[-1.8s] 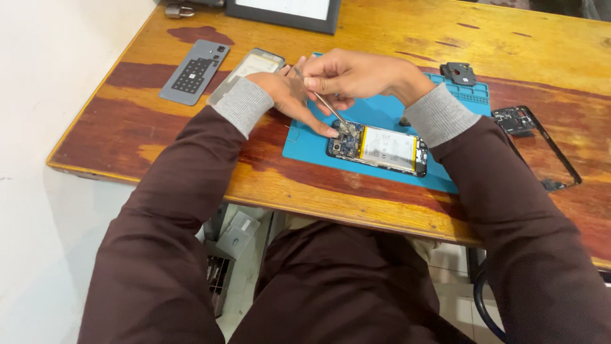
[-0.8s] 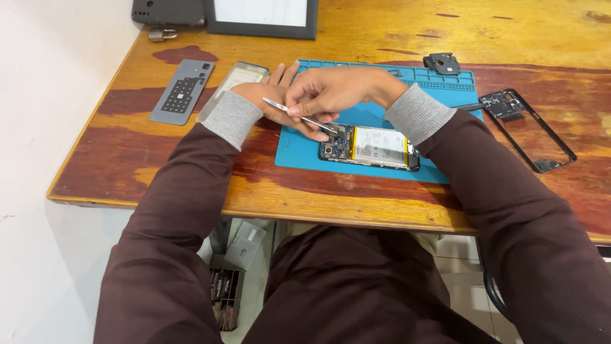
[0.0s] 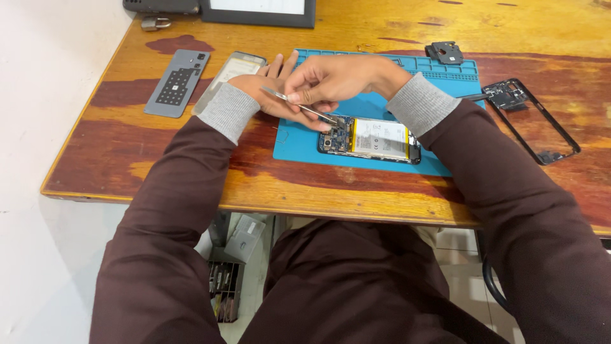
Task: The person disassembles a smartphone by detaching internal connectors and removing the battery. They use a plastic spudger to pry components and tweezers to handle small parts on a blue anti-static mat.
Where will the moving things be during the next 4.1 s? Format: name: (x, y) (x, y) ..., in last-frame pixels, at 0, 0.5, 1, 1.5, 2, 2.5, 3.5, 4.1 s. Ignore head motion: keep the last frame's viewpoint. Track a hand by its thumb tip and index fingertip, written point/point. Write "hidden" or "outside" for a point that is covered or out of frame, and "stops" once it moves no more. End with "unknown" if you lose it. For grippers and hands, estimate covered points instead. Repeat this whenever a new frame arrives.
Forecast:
flat metal pry tool: (303, 107) (299, 111) (304, 112) (303, 116) (305, 121) (320, 80) (416, 71) (413, 71)
left hand: (315, 137)/(315, 109) (306, 113)/(304, 57) (311, 106)/(304, 58) (307, 108)/(306, 59) (309, 104)/(306, 59) (326, 122)/(321, 79) (358, 160)/(357, 114) (358, 161)/(357, 116)
right hand: (290, 102)/(300, 115) (293, 112)/(296, 120) (292, 113)/(297, 118) (294, 115)/(303, 123) (293, 121)/(300, 125) (303, 79)/(307, 90) (410, 64)/(416, 64) (408, 67)/(414, 68)

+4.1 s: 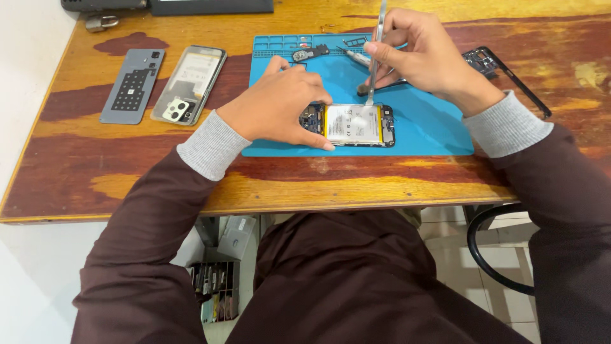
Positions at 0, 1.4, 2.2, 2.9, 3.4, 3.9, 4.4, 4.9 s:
flat metal pry tool: (377, 52) (373, 79) (427, 92) stops
white battery with yellow edges: (353, 123) (264, 57) stops
blue phone motherboard: (312, 118) (312, 118) (309, 109) (320, 80) (294, 42) (314, 65) (327, 70) (343, 74)
opened smartphone chassis: (346, 124) (346, 124) (342, 116) (345, 115) (348, 113) stops
left hand: (328, 153)/(324, 104) (251, 49)/(239, 37) (296, 56)/(278, 62) (320, 69)/(304, 83) (297, 41)/(291, 40) (312, 57)/(314, 57) (328, 70)/(331, 57) (347, 69)/(351, 50)
right hand: (372, 47)/(379, 47) (349, 128)/(343, 86) (320, 136)/(325, 90) (322, 110)/(331, 61) (327, 100)/(328, 89) (341, 68)/(345, 69) (393, 22)/(396, 23) (365, 48)/(365, 46)

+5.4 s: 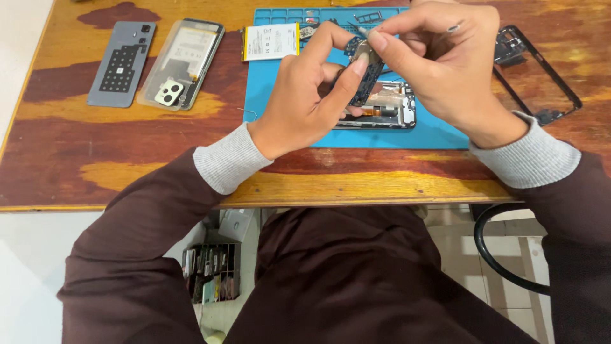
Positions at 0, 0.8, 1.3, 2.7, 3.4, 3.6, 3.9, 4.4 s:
thin metal tweezers: (447, 32) (434, 56) (435, 60) (423, 70) (421, 73) (421, 73) (421, 74) (426, 71)
left hand: (363, 66)/(358, 50) (361, 66)/(347, 52) (358, 66)/(347, 56) (356, 55)/(359, 37) (357, 55)/(360, 44) (357, 56)/(361, 45) (355, 55)/(358, 44) (353, 52)/(359, 39)

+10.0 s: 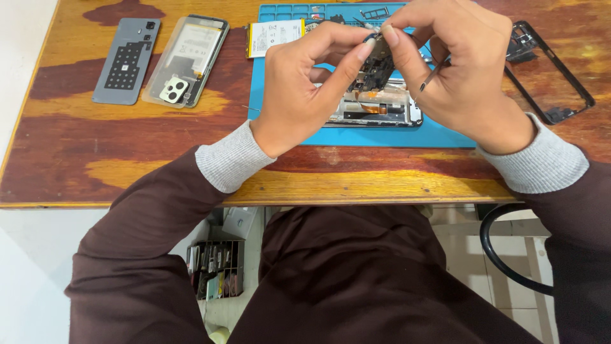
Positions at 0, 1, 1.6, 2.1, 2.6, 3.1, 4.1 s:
right hand: (393, 26)/(399, 34) (393, 27)/(399, 33) (390, 38)/(397, 34) (387, 43)/(392, 37) (385, 35)/(391, 35) (386, 34)/(390, 30) (391, 34)/(394, 38)

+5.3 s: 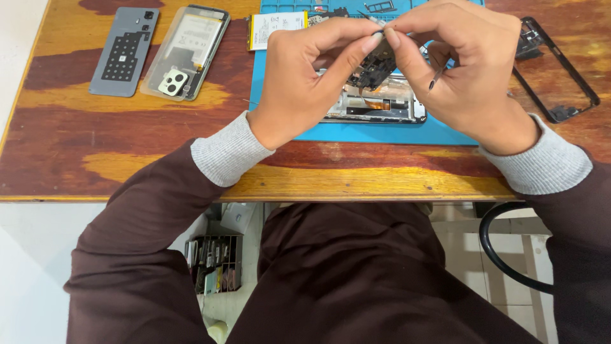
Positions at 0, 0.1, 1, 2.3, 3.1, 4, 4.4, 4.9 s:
blue phone motherboard: (373, 63) (373, 63) (376, 59) (362, 53) (359, 49) (359, 63) stops
thin metal tweezers: (438, 75) (437, 76) (457, 54) (439, 51) (420, 74) (413, 32) (408, 30) (407, 35)
left hand: (371, 44)/(377, 27) (370, 42)/(376, 27) (368, 42)/(375, 25) (355, 30)/(360, 14) (352, 25)/(357, 9) (363, 37)/(362, 33) (367, 41)/(363, 30) (370, 43)/(366, 34)
right hand: (398, 29)/(399, 29) (396, 30)/(397, 30) (398, 33)/(401, 29) (398, 33)/(397, 31) (408, 31)/(395, 30) (390, 50)/(389, 52) (389, 47)/(389, 49) (391, 50)/(392, 59)

